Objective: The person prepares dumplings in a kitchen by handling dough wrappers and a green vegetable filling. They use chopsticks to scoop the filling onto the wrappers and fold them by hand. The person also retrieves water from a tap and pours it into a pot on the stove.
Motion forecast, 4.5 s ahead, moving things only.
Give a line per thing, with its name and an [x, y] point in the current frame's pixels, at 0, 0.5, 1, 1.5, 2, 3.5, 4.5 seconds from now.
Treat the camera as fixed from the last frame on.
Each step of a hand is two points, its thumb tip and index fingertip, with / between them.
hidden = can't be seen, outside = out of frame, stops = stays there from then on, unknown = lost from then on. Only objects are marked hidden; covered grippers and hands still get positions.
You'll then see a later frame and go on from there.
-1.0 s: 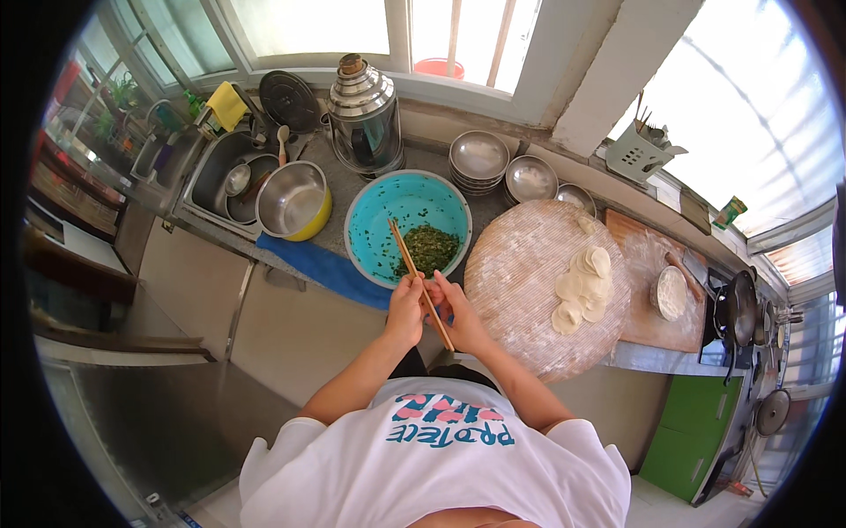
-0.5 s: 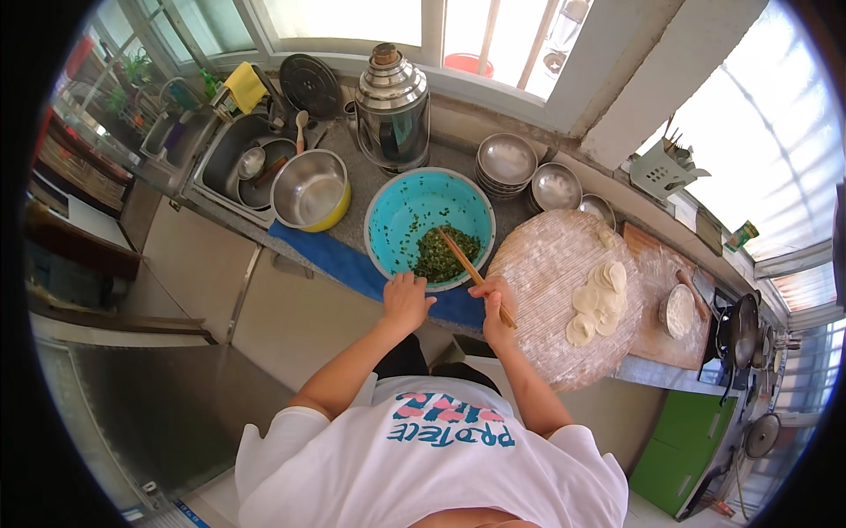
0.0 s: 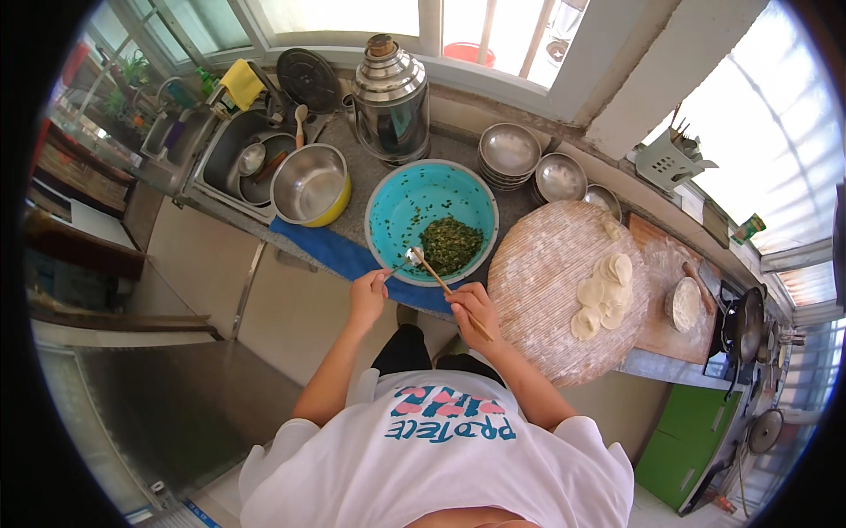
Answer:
wooden chopsticks: [452, 294] [452, 304] [460, 295] [452, 289] [455, 293] [468, 280] [475, 275]
small metal spoon: [404, 263] [410, 263] [412, 261] [408, 260] [408, 256] [416, 250] [413, 248]
left hand: [382, 275]/[389, 274] [386, 278]/[395, 276] [387, 274]/[396, 273] [384, 273]/[393, 272] [383, 268]/[392, 268] [390, 262]/[398, 259] [388, 264]/[394, 261]
right hand: [454, 305]/[452, 299] [458, 317]/[456, 310] [463, 301]/[458, 292] [458, 296]/[453, 287] [457, 296]/[452, 289] [477, 280]/[470, 281] [480, 277]/[474, 275]

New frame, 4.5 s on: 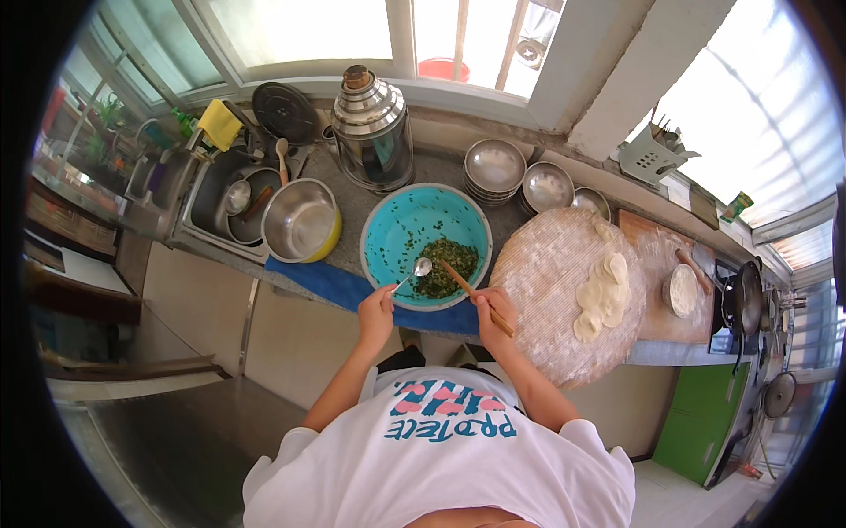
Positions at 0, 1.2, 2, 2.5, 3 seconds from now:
right hand: [480, 297]/[475, 296] [494, 298]/[481, 293] stops

